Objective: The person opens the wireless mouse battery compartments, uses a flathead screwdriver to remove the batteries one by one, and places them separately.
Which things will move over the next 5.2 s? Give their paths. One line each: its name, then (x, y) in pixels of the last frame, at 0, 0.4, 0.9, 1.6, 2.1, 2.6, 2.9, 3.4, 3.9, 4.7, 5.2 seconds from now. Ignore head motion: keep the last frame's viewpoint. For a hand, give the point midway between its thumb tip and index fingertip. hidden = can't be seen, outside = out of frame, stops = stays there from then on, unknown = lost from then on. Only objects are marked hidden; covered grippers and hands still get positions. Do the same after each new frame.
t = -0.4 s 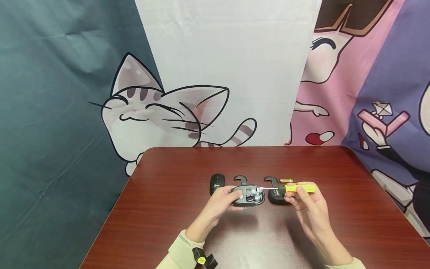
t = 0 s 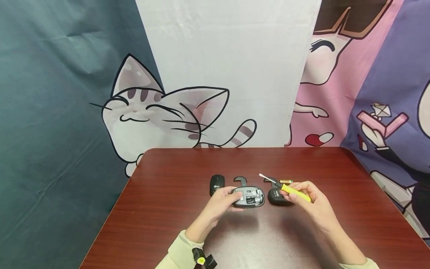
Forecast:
yellow-handled flathead screwdriver: (286, 188) (291, 181) (300, 183) (306, 185) (314, 186) stops
right hand: (292, 193) (298, 184) (305, 186) (311, 189) (320, 190) (320, 191) (319, 193) (319, 193) (318, 193) (319, 190) (310, 190)

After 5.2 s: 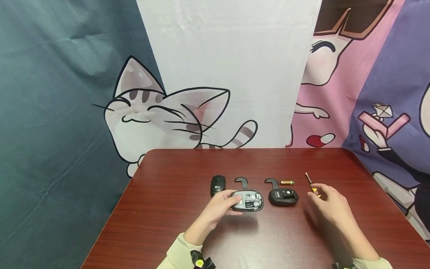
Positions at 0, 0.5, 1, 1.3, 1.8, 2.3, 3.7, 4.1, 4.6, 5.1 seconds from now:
right hand: (311, 190) (300, 192) (288, 197) (282, 201) (273, 204) (268, 206) (261, 209) stops

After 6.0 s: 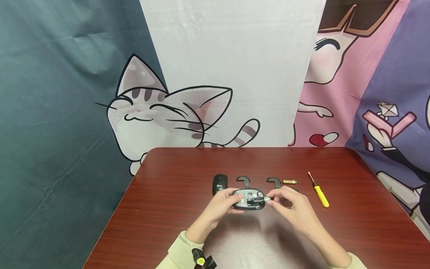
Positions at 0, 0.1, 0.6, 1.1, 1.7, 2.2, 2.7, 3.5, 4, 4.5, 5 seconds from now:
black and silver battery: (261, 200) (263, 197) (266, 189) (270, 181) (266, 177) (261, 175) (259, 175) (257, 176) (257, 177) (257, 180) (259, 182)
right hand: (268, 203) (269, 201) (274, 191) (276, 183) (271, 179) (267, 177) (264, 176) (261, 176) (261, 177) (261, 178) (265, 183)

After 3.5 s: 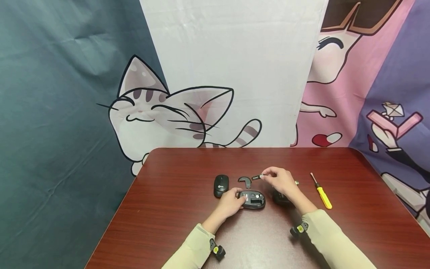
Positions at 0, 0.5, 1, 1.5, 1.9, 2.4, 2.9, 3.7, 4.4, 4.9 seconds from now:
left hand: (245, 195) (243, 194) (243, 194) (243, 196) (241, 192) (227, 185) (218, 185) stops
right hand: (263, 177) (263, 177) (263, 179) (266, 184) (266, 184) (264, 180) (247, 176) (228, 185) (222, 189) (223, 189)

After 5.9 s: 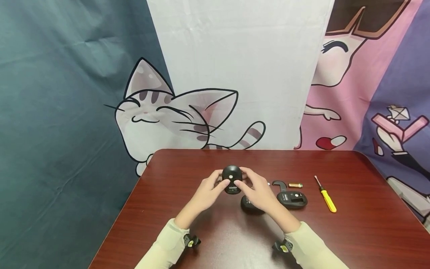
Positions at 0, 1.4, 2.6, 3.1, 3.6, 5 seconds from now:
black wireless mouse: (232, 180) (249, 207) (254, 208) (253, 209) (253, 207) (248, 207)
black hook-shaped battery cover: (236, 171) (254, 194) (259, 196) (258, 195) (258, 193) (253, 193)
left hand: (228, 179) (247, 200) (249, 198) (250, 198) (251, 203) (246, 203)
right hand: (235, 177) (252, 201) (256, 203) (255, 203) (256, 201) (252, 193)

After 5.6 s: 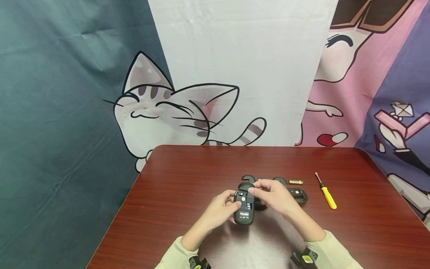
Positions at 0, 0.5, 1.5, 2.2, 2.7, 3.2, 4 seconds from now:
black wireless mouse: (244, 207) (237, 208) (229, 211) (225, 212) stops
black hook-shaped battery cover: (250, 187) (246, 180) (240, 168) (227, 171) (223, 173) (222, 175) (222, 177)
left hand: (242, 201) (235, 201) (226, 204) (223, 204) (221, 204) stops
right hand: (250, 191) (246, 184) (240, 172) (227, 174) (224, 176) stops

